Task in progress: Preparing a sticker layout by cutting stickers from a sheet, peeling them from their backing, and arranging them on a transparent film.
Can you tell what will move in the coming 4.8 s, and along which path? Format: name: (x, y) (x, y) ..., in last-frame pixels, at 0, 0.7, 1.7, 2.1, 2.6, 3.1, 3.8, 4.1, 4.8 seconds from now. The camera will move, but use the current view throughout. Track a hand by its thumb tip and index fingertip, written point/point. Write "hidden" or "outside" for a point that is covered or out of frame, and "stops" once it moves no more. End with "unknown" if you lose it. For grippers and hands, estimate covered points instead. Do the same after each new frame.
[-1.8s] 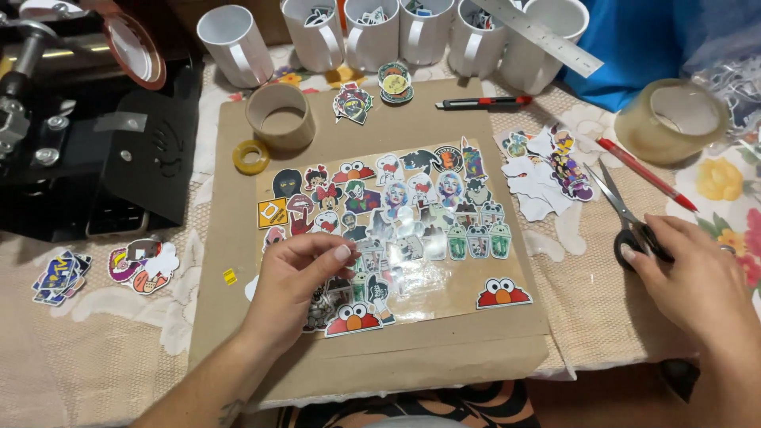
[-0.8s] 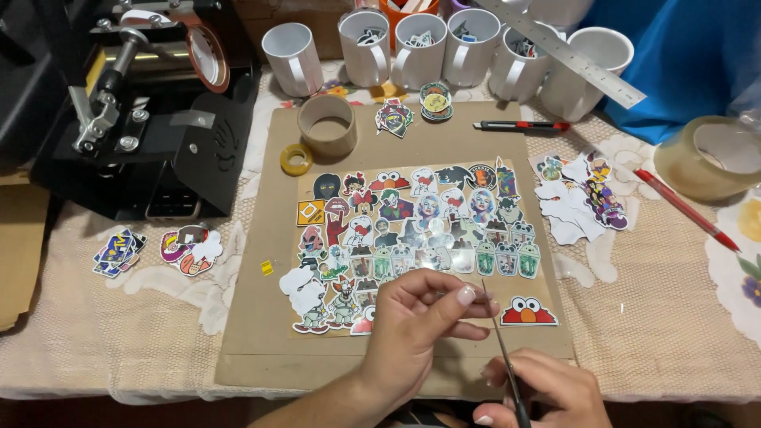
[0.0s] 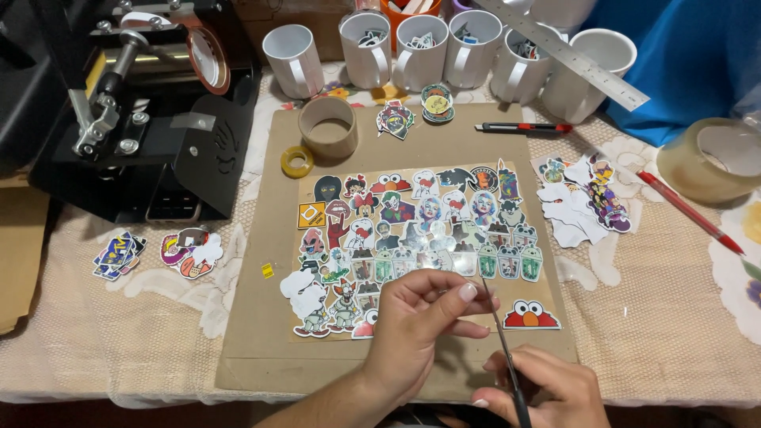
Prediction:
black-handled scissors: (508, 359) (508, 373) (674, 272) stops
orange and blue character sticker: (604, 200) (604, 200) (604, 200) (597, 200) (579, 247) (456, 371) (458, 364) (463, 355) (461, 346)
small strip of clear tape: (482, 294) (466, 299) (398, 247) (393, 247) (419, 283) (470, 335) hidden hidden hidden
left hand: (471, 291)/(473, 287) (468, 300)/(470, 246) (395, 248)/(386, 211) (389, 248)/(381, 210) (414, 286)/(405, 234) (459, 375)/(452, 335) (442, 391)/(456, 369) (452, 409)/(452, 360) (451, 367)/(458, 358)
right hand: (472, 397)/(491, 374) outside (582, 256)/(589, 220) (631, 227)/(622, 209) (590, 263)/(596, 244) (495, 370)/(488, 355) (510, 402)/(487, 376) (505, 369)/(479, 377) (477, 374)/(474, 360)

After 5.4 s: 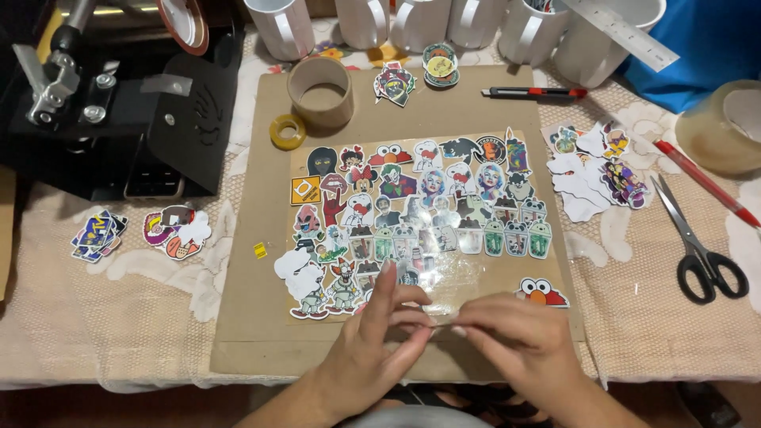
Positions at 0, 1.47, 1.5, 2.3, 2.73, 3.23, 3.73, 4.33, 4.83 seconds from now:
orange and blue character sticker: (442, 323) (438, 292) stops
small strip of clear tape: (440, 321) hidden hidden hidden hidden (413, 286) (448, 308) (470, 321) (482, 314)
left hand: (426, 332)/(387, 270) (415, 318)/(407, 270) (415, 318)/(407, 270) (421, 325)/(420, 283) (437, 339)/(435, 285) (411, 293)/(417, 280) (443, 306)/(448, 296) (455, 338)/(416, 269) (468, 321)/(466, 315)
right hand: (457, 329)/(452, 317) (450, 281)/(453, 274) (450, 282)/(453, 275) (451, 284)/(454, 277) (444, 290)/(453, 270) (592, 245)/(595, 224) (643, 265)/(643, 256) (490, 322)/(492, 316) (501, 317)/(504, 315)

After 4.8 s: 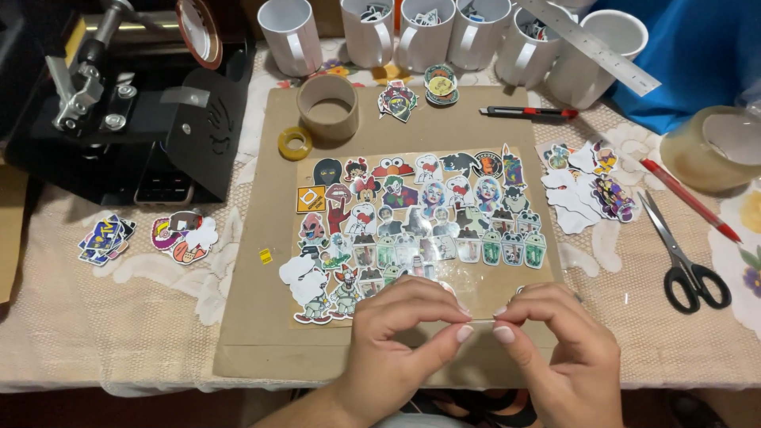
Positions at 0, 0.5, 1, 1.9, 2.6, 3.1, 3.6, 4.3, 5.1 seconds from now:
black-handled scissors: (680, 259) (680, 259) (686, 263) (510, 359) (512, 358) (526, 364) (721, 250) (676, 247) (676, 247)
small strip of clear tape: (482, 320) (469, 304) (472, 298) (490, 290) (489, 273) (483, 293) (448, 266) (429, 252) (400, 216)
left hand: (469, 326)/(467, 320) (456, 307)/(462, 298) (455, 301)/(471, 290) (482, 291)/(478, 285) (447, 266)/(463, 234) (482, 291)/(475, 236) (442, 265)/(426, 222) (422, 247)/(415, 214) (393, 212)/(390, 183)
right hand: (500, 323)/(502, 321) (707, 272)/(712, 249) (686, 293)/(706, 258) (469, 390)/(493, 365) (489, 409)/(495, 395) (504, 424)/(514, 420) (704, 279)/(714, 255) (604, 199)/(600, 177) (606, 206)/(619, 173)

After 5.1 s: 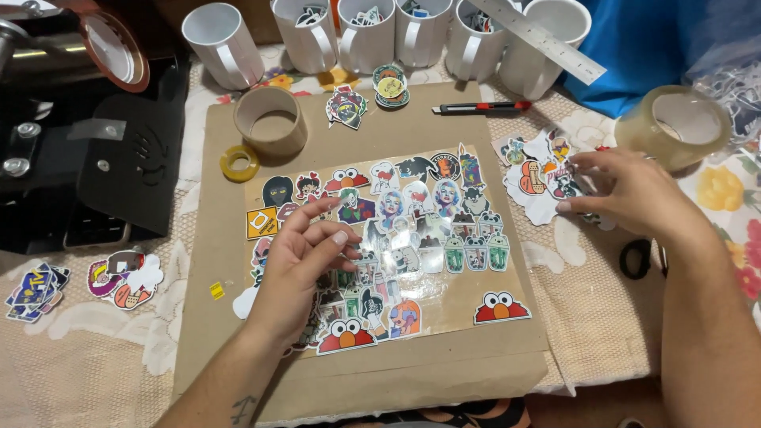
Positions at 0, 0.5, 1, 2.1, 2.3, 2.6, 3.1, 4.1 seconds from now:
striped top hat character sticker: hidden (596, 183) (610, 150) (406, 282) (406, 279) (410, 283) (401, 268) (411, 286)
left hand: (343, 236)/(340, 202) (342, 238)/(338, 204) (344, 244)/(339, 209) (384, 332)/(380, 320) (385, 328)/(386, 318) (391, 331)/(391, 323) (382, 290)/(320, 259) (383, 285)/(377, 223)
right hand: (566, 201)/(577, 165) (576, 193)/(590, 169) (619, 142)/(627, 133) (439, 315)/(423, 296) (435, 311)/(425, 295) (430, 307)/(420, 288) (420, 270)/(419, 265) (416, 273)/(413, 268)

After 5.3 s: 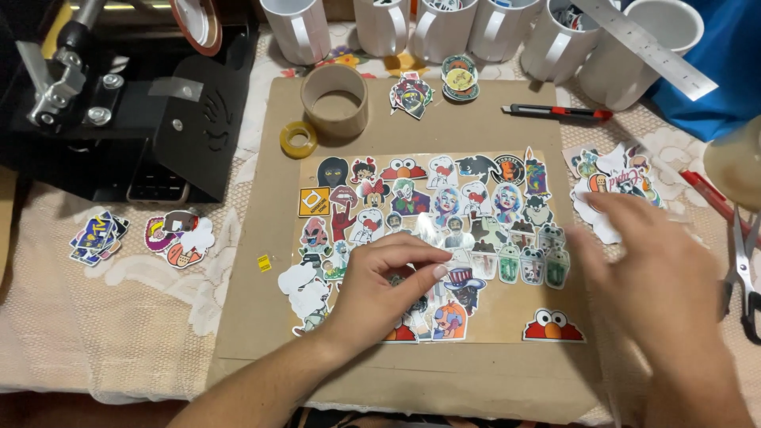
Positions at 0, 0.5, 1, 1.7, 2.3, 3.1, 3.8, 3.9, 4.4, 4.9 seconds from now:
black-handled scissors: (744, 271) (748, 297) (495, 372) (455, 342) (485, 370) (747, 284) (749, 289) stops
grey-green cartoon sticker: (584, 163) (584, 163) (584, 163) (584, 163) (584, 163) (584, 163) (586, 153) (599, 143) (461, 248) (486, 221)
small strip of clear tape: (453, 264) (455, 265) (452, 259) (439, 250) (439, 264) (439, 252) (432, 253) (433, 252) (425, 247) (420, 269)
left hand: (445, 269)/(452, 259) (446, 271)/(456, 256) (439, 263)/(445, 248) (430, 257)/(438, 244) (433, 269)/(431, 201) (434, 256)/(428, 208) (424, 251)/(418, 205) (425, 251)/(421, 206) (420, 253)/(397, 185) (412, 269)/(406, 196)
right hand: (577, 243)/(587, 209) (725, 315)/outside (463, 394)/(489, 368) (429, 361)/(452, 344) (497, 405)/(470, 384) (741, 279)/(740, 255) (583, 163)/(590, 145) (590, 148)/(602, 145) (486, 232)/(477, 214) (510, 212)/(504, 202)

